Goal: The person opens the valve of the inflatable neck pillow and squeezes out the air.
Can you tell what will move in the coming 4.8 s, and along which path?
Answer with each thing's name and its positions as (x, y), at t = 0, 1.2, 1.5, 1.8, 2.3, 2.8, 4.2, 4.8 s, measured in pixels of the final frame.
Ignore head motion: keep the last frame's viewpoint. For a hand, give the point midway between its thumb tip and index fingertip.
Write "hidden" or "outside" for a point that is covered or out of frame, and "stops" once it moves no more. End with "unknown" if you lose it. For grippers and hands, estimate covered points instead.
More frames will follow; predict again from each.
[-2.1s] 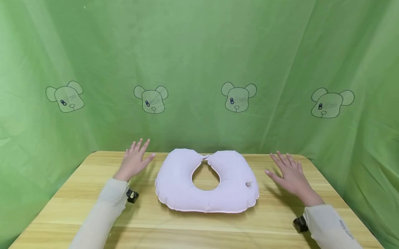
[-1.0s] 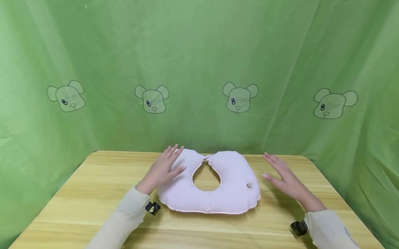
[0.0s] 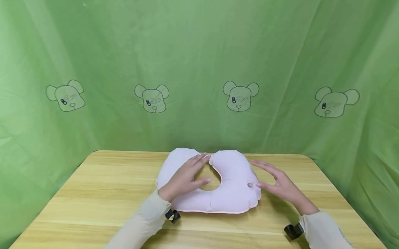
left hand: (219, 167) (252, 178) (255, 180) (257, 183) (257, 184) (255, 183) stops
right hand: (263, 173) (260, 183) (260, 184) (259, 184) (259, 184) (258, 183) (255, 182) (255, 181)

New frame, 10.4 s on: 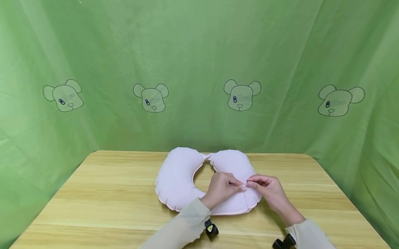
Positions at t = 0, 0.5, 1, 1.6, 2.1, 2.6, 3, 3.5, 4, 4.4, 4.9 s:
left hand: (253, 186) (253, 186) (251, 185) (249, 186) (249, 188) (249, 190) stops
right hand: (256, 181) (258, 184) (255, 186) (254, 188) (254, 190) stops

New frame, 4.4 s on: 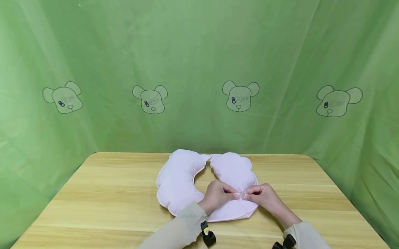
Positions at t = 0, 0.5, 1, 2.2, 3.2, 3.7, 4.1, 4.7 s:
left hand: (247, 194) (246, 192) (247, 192) (203, 170) (192, 163) (194, 169) (197, 175) (199, 179)

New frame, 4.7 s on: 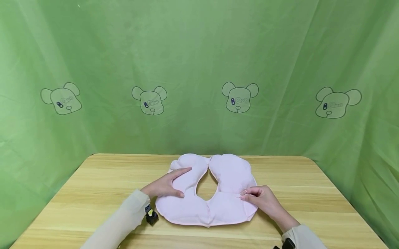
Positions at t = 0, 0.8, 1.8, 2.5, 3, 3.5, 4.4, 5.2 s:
left hand: (198, 181) (199, 182) (200, 184) (200, 187) (199, 188) (199, 189) stops

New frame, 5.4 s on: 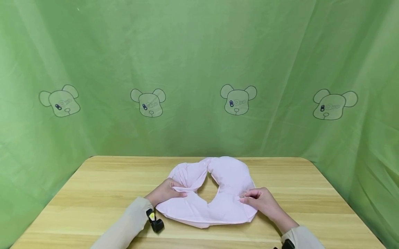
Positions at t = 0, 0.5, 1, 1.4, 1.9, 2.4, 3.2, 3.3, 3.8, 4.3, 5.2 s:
left hand: (197, 194) (194, 189) (199, 181) (211, 192) (222, 203) (229, 205) (232, 215) (232, 216) (231, 215) (231, 204) (246, 179)

